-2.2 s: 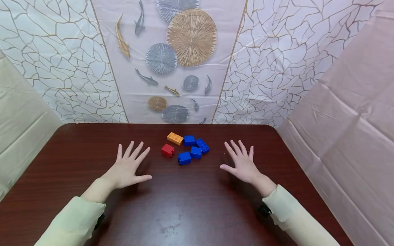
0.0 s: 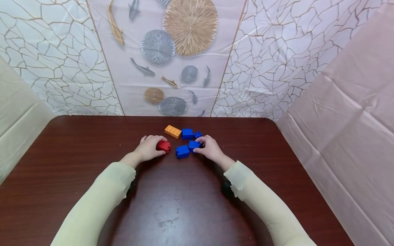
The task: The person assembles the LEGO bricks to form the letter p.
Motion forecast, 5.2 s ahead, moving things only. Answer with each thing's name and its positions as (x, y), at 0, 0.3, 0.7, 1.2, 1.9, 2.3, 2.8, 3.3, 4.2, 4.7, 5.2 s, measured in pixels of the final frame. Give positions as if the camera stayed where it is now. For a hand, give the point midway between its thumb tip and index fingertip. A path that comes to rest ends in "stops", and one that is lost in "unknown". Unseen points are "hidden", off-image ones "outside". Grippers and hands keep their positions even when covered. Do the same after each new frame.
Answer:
red square brick: (164, 146) (163, 148) (160, 151) (158, 155) (172, 164) (178, 166) (179, 167) (181, 167) (180, 168) (182, 171) (182, 172)
blue square brick: (194, 146) (195, 146) (196, 146) (199, 144) (206, 142) (209, 142) (209, 142) (200, 145) (184, 157) (183, 160) (181, 160)
left hand: (171, 146) (170, 148) (166, 150) (166, 154) (176, 164) (182, 166) stops
right hand: (198, 145) (198, 146) (200, 144) (204, 143) (207, 141) (211, 141) (210, 141) (202, 143) (185, 155) (184, 158) (182, 159)

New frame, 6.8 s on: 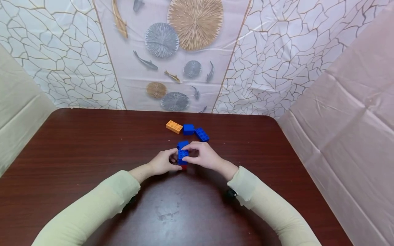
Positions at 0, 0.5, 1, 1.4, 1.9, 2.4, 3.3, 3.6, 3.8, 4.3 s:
right hand: (186, 154) (186, 155) (184, 155) (184, 156) (185, 155) (188, 155) (189, 156) (193, 152) (202, 139) (207, 132)

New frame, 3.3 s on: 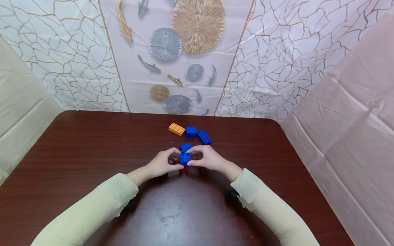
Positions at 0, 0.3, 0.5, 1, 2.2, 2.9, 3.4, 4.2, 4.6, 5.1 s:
long blue brick: (204, 137) (204, 137) (204, 137) (203, 137) (212, 134) (211, 134) (208, 138) (192, 148) (191, 151) (191, 154)
right hand: (191, 158) (196, 154) (204, 141) (209, 134) (217, 133) (212, 134) (206, 138) (192, 148) (190, 153) (190, 154)

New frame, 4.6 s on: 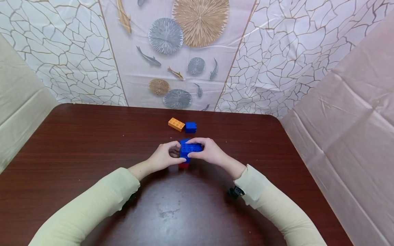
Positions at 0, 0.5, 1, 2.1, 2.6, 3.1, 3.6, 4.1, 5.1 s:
blue square brick: (184, 141) (184, 141) (184, 141) (184, 141) (184, 141) (184, 141) (184, 141) (186, 142) (194, 138)
right hand: (191, 149) (190, 151) (188, 149) (189, 151) (189, 150) (198, 136) (193, 140) (189, 143) (199, 138)

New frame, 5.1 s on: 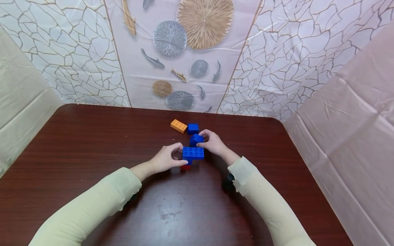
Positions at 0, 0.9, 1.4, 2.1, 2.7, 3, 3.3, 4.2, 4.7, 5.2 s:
blue square brick: (197, 140) (210, 136) (211, 133) (202, 135) (192, 142) (191, 143) (190, 145) stops
right hand: (201, 140) (213, 135) (214, 133) (205, 134) (195, 140) (194, 142) (193, 144) stops

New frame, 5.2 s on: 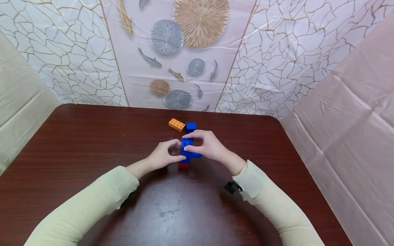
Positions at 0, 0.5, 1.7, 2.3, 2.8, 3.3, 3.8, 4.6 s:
blue square brick: (191, 126) (191, 126) (191, 126) (191, 127) (191, 128) (198, 126) (202, 125) (207, 133)
right hand: (188, 143) (194, 143) (205, 122) (197, 125) (197, 128) (203, 126) (204, 123) (208, 131)

